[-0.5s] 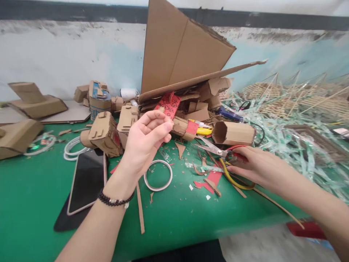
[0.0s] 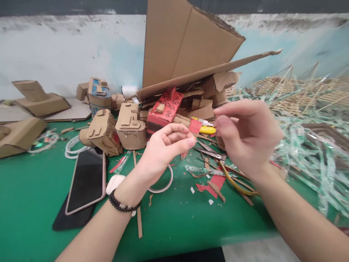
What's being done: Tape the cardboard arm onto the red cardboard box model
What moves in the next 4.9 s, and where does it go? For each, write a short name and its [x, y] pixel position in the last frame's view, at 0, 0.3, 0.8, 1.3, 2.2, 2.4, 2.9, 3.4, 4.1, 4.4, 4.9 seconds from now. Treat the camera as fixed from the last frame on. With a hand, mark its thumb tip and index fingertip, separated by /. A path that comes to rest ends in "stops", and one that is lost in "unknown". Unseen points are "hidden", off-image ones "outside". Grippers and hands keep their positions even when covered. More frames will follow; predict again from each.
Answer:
tiny cardboard piece with tape: [195, 138] [198, 138] [200, 138] [199, 140] [205, 126] [205, 127] [203, 127] [203, 129] [203, 134] [202, 134] hidden
left hand: [205, 142]/[188, 134] [206, 141]/[189, 134] [205, 141]/[190, 134] [206, 145]/[190, 134] [203, 137]/[204, 126] [204, 138]/[205, 126] [203, 141]/[204, 128] [202, 140]/[206, 132] [203, 136]/[204, 137] [199, 140]/[203, 136] [206, 149]/[220, 141]
right hand: [220, 122]/[217, 119] [203, 143]/[202, 141] [203, 141]/[203, 144] [202, 140]/[200, 148] [203, 129]/[206, 130] [203, 129]/[205, 130] [202, 130]/[205, 132] [200, 130]/[211, 131] [199, 141]/[210, 137] [196, 140]/[208, 138] [203, 141]/[210, 149]

